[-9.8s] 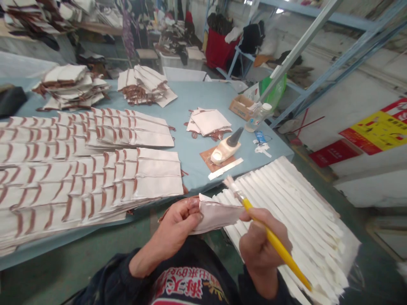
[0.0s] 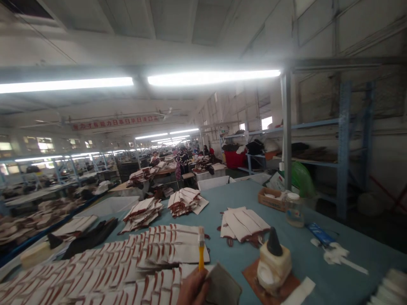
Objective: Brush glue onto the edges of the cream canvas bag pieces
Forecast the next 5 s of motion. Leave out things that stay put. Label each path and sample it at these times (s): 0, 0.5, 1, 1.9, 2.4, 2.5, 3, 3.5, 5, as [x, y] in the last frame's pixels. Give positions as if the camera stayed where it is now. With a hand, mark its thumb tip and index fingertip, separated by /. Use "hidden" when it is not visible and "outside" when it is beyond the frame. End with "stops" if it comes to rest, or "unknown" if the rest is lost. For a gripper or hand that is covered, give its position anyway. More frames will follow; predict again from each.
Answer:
cream canvas bag piece with brown trim: [221, 286] outside outside outside outside outside outside outside hidden
yellow-handled glue brush: [202, 254] [212, 266] outside outside outside outside outside outside [290, 268]
left hand: [211, 279]/[212, 279] outside unknown

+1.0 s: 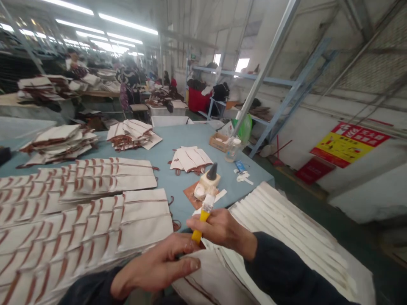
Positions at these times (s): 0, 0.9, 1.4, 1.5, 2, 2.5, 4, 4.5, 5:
cream canvas bag piece with brown trim: [187, 242] [215, 252] [224, 267] [222, 270] [216, 277] [195, 271] hidden hidden [169, 249]
yellow-handled glue brush: [201, 225] [244, 256] [275, 285] [274, 288] [263, 289] [239, 288] [216, 190] [208, 194] [209, 194]
right hand: [196, 228]/[185, 223] [229, 250]/[225, 246] [255, 272]/[250, 270] [253, 273]/[247, 271] [242, 274]/[241, 273] [221, 277]/[219, 272] [211, 187]/[211, 191] [203, 193]/[205, 194] [204, 194]/[206, 194]

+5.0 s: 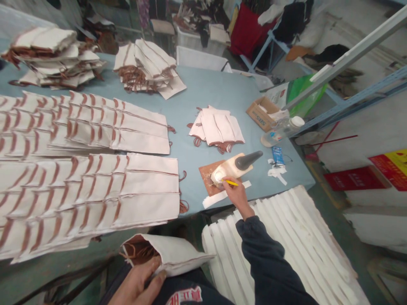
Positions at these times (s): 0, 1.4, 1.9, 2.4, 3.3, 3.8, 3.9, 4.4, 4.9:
cream canvas bag piece with brown trim: [169, 254] [188, 274] [198, 284] outside outside outside outside outside outside
yellow-handled glue brush: [228, 181] [239, 198] [248, 223] outside hidden hidden hidden outside outside
left hand: [170, 272]/[173, 265] [188, 290]/[191, 279] [187, 299]/[188, 282] outside outside outside outside outside outside
right hand: [222, 179]/[223, 178] [243, 194]/[236, 195] unknown

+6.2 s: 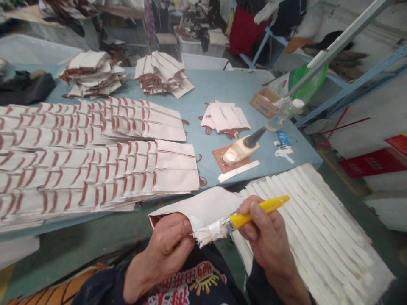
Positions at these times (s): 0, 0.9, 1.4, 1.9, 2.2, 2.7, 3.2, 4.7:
cream canvas bag piece with brown trim: [198, 211] [195, 212] [198, 216] [199, 213] [196, 204] [194, 205] [192, 201] [193, 205]
yellow-handled glue brush: [242, 219] [242, 216] [254, 208] [264, 217] [259, 218] [250, 225] [271, 216] [279, 213]
left hand: [183, 227]/[191, 248] [187, 231]/[198, 248] [188, 225]/[192, 246] [191, 233]/[203, 248] [188, 234]/[208, 237] [186, 233]/[204, 236] [185, 226]/[206, 222] [190, 213]/[194, 227]
right hand: [252, 199]/[239, 216] [251, 199]/[240, 214] [269, 191]/[255, 205] [282, 201]/[263, 214] [274, 200]/[259, 217] [260, 204]/[248, 223] [274, 198]/[265, 214] [286, 206]/[267, 212]

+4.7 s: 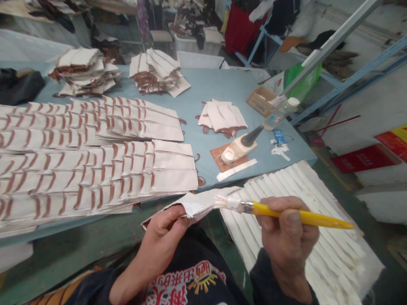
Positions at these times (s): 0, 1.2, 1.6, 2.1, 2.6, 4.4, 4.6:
cream canvas bag piece with brown trim: [193, 206] [211, 219] [212, 214] [193, 206] [210, 213] [220, 201] [215, 197]
yellow-handled glue brush: [280, 213] [319, 244] [305, 231] [304, 248] [262, 250] [337, 162] [335, 152]
left hand: [190, 214]/[195, 228] [202, 220]/[212, 209] [195, 223]/[209, 230] [184, 232]/[202, 246] [206, 214]/[204, 202] [180, 253]/[195, 231] [171, 255]/[192, 235]
right hand: [287, 205]/[268, 211] [342, 248]/[307, 242] [313, 229]/[287, 217] [311, 242]/[284, 237] [250, 254]/[240, 246] [325, 159]/[301, 151] [333, 144]/[306, 138]

